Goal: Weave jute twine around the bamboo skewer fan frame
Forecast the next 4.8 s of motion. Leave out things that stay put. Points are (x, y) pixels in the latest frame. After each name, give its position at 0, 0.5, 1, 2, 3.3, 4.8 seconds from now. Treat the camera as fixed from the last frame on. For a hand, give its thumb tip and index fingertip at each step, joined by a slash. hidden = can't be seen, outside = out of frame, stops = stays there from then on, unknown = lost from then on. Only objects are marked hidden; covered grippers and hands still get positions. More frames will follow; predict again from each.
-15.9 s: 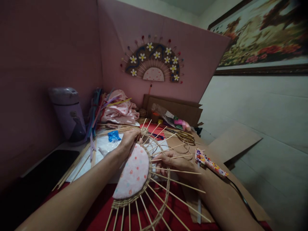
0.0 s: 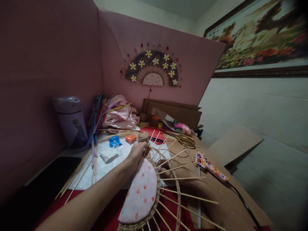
bamboo skewer fan frame with pink dotted center: (155, 191) (154, 187) (153, 186) (148, 170) (142, 165) (141, 163)
jute twine strand: hidden hidden (169, 156) hidden (162, 157) (179, 145)
left hand: (149, 147)/(148, 149) (148, 142)/(147, 145) (148, 138)/(148, 142) (153, 147)/(151, 139) (145, 139)/(144, 132) (143, 138)/(138, 129)

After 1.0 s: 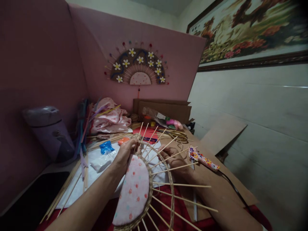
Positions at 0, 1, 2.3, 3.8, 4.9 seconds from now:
bamboo skewer fan frame with pink dotted center: (149, 189) (141, 174) (136, 170) (135, 167) (136, 163)
jute twine strand: (162, 156) hidden (156, 158) (170, 143) (155, 161)
left hand: (139, 141)/(140, 145) (144, 150)/(142, 141) (136, 143)/(135, 135) (134, 141)/(129, 132) (131, 138)/(125, 130)

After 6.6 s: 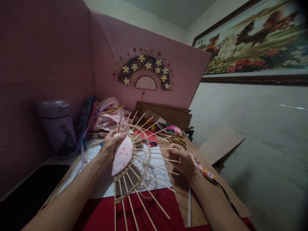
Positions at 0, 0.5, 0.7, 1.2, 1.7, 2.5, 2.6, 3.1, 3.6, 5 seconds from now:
left hand: (128, 136)/(123, 130) (130, 136)/(124, 132) (131, 137)/(125, 132) (131, 136)/(126, 135) (130, 137)/(125, 136) (129, 138)/(125, 137) (129, 138)/(125, 137) (129, 138)/(125, 137) (129, 138)/(124, 138) (130, 139)/(126, 139)
right hand: (170, 150)/(171, 153) (159, 166)/(157, 166) (158, 167)/(155, 166) (156, 166)/(155, 166) (156, 163)/(155, 164) (156, 163)/(154, 161) (156, 164)/(154, 161) (156, 163)/(154, 160) (155, 163)/(153, 161) (153, 166)/(150, 170)

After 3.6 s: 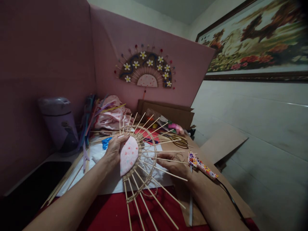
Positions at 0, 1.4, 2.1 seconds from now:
right hand: (156, 161)/(154, 160) (154, 165)/(151, 168) (155, 167)/(152, 171)

